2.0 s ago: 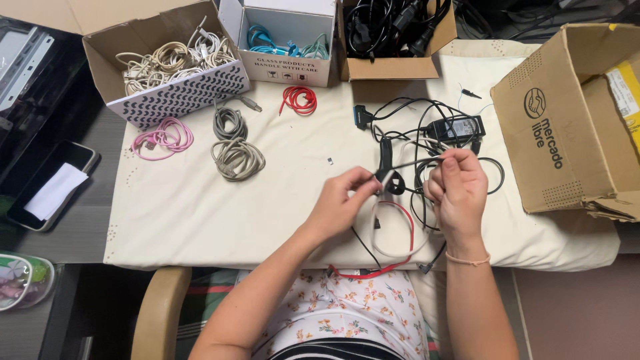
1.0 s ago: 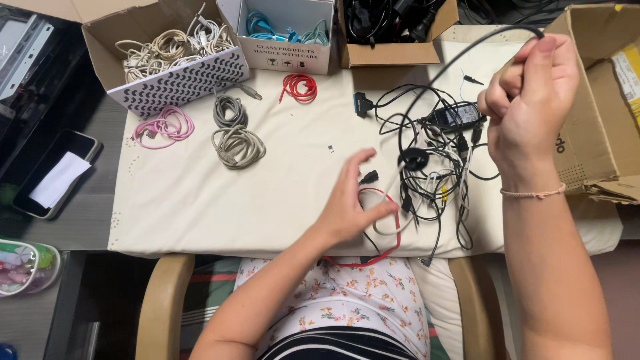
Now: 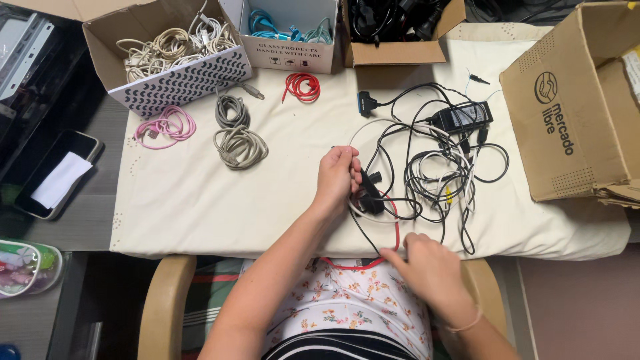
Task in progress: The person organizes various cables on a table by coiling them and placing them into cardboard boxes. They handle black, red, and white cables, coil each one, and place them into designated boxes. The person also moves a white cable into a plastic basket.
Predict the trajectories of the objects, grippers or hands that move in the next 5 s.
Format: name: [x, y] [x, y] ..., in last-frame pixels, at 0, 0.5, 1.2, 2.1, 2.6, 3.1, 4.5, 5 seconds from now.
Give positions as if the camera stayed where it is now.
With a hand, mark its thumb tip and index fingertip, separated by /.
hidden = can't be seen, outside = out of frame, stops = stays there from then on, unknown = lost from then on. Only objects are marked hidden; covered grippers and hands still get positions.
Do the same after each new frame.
flat red cable with black plugs: [397, 232] [396, 243] [463, 166] [440, 211] [424, 169] [370, 190] [387, 200] [381, 193]
off-white cable: [355, 138] [342, 104] [330, 148] stops
left hand: [348, 151]/[357, 155] [335, 122]/[345, 123] [360, 146]/[386, 126] [388, 193]/[368, 201] [365, 194]/[365, 234] [355, 140]/[382, 145] [391, 177]/[390, 196] [383, 168]/[381, 189]
right hand: [382, 250]/[411, 256] [391, 255]/[387, 257] [497, 180]/[487, 206] [565, 235]/[520, 233] [524, 144]/[508, 157] [392, 248]/[391, 244] [406, 197]/[412, 178] [397, 210]/[405, 188]

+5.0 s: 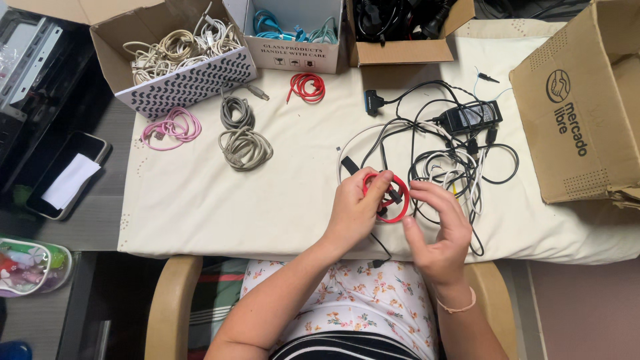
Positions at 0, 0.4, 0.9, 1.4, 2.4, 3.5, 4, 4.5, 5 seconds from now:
flat red cable with black plugs: [388, 197] [400, 210] [415, 213] [399, 195] [304, 111] stops
short black USB cable: [379, 243] [379, 243] [379, 243] [379, 243] [379, 243] [379, 243] [366, 226] [409, 234] [373, 213]
black cable with velcro strap: [351, 167] [351, 167] [351, 167] [351, 167] [351, 167] [366, 189] [356, 185] [324, 193] [324, 193]
left hand: [390, 171]/[388, 192] [407, 194]/[407, 196] [405, 217]/[417, 213] [384, 189]/[392, 165] [292, 104]/[290, 100] [358, 188]/[358, 181] [321, 147]/[329, 145] [390, 240]/[394, 235] [341, 170]/[357, 153]
right hand: [404, 214]/[412, 191] [420, 202]/[423, 198] [459, 197]/[461, 191] [435, 178]/[437, 175] [329, 106]/[330, 102] [419, 226]/[415, 227] [380, 239]/[382, 241] [442, 230]/[431, 229] [386, 245]/[383, 242]

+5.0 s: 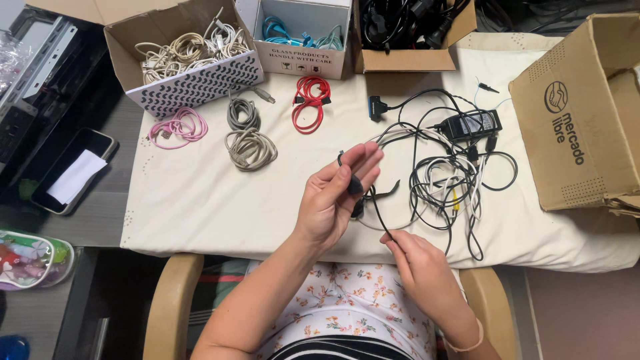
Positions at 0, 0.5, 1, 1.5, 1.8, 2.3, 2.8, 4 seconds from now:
short black USB cable: [378, 212] [412, 217] [400, 200] [394, 207] [389, 198] [392, 189] [406, 130] [417, 42]
left hand: [348, 169]/[364, 153] [403, 240]/[389, 255] [390, 200]/[395, 229] [387, 199]/[384, 211] [381, 190]/[386, 197] [375, 178]/[387, 184] [393, 127]/[398, 119] [409, 42]/[412, 31]
right hand: [389, 246]/[385, 242] [428, 197]/[431, 187] [405, 221]/[405, 197] [407, 209]/[401, 194] [411, 208]/[407, 194] [410, 195]/[408, 186] [418, 139]/[419, 131] [418, 46]/[418, 44]

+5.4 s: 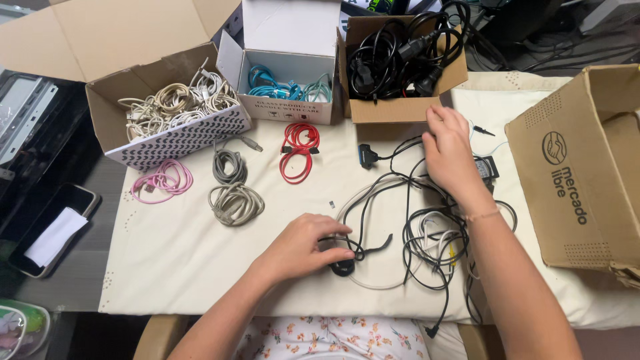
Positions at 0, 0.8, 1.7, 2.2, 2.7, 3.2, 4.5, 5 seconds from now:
black cable with velcro strap: [343, 264] [366, 322] [505, 256] [492, 287] stops
off-white cable: [346, 207] [346, 207] [347, 174] [313, 152] [445, 299] [408, 224] [355, 234] [392, 315]
black power adapter with tangled cord: [483, 169] [483, 169] [483, 169] [465, 177] [456, 206] stops
left hand: [353, 254]/[351, 234] [350, 328]/[354, 326] [353, 188]/[332, 211] [280, 217]/[282, 241] outside [343, 259]/[337, 290] [331, 232]/[344, 238] [377, 331]/[362, 356]
right hand: [426, 134]/[429, 110] [407, 195]/[390, 194] [433, 184]/[444, 168] [437, 203]/[451, 170] [458, 199]/[452, 244] [460, 309]/[470, 297] [376, 280]/[367, 299] [379, 348]/[405, 344]

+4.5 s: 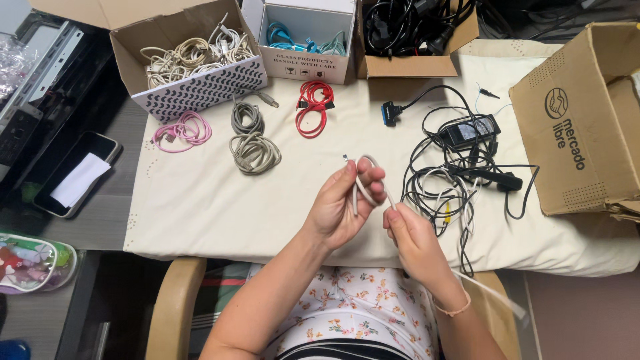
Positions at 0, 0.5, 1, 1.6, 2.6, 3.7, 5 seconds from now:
off-white cable: [368, 183] [406, 248] [346, 180] [387, 224] [393, 202] [374, 193] [383, 200]
left hand: [353, 165]/[366, 169] [401, 236]/[384, 265] [339, 177]/[350, 195] [390, 230]/[364, 250] [383, 188]/[382, 203] [385, 187]/[374, 170] [378, 191]/[371, 194]
right hand: [393, 210]/[384, 230] [400, 257]/[424, 252] [371, 246]/[360, 225] [415, 195]/[413, 193] [404, 202]/[402, 190] [392, 211]/[415, 174] [393, 203]/[386, 183]

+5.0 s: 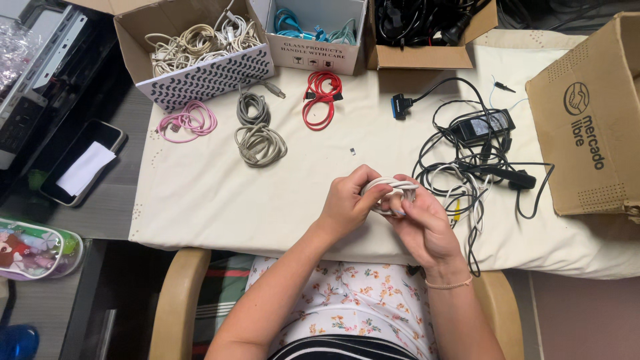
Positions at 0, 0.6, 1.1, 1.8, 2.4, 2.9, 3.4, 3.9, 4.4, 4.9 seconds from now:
off-white cable: [392, 195] [325, 160] [166, 31] [171, 61] [164, 61] stops
white cable: [453, 187] [453, 187] [453, 187] [453, 187] [453, 187] [453, 187] [501, 198] [608, 101] [568, 29] [504, 51]
left hand: [388, 186]/[380, 189] [310, 158]/[315, 153] [154, 33]/[156, 27] [153, 50]/[153, 52] [224, 95]/[227, 90] [412, 187]/[417, 180] [441, 213]/[443, 204] [423, 181]/[428, 183] [492, 136]/[487, 93] [457, 91]/[462, 110]
right hand: [403, 199]/[396, 177] [334, 168]/[335, 152] [181, 30]/[181, 33] [179, 64]/[192, 57] [227, 95]/[220, 95] [439, 193]/[441, 184] [520, 206]/[515, 203] outside outside outside

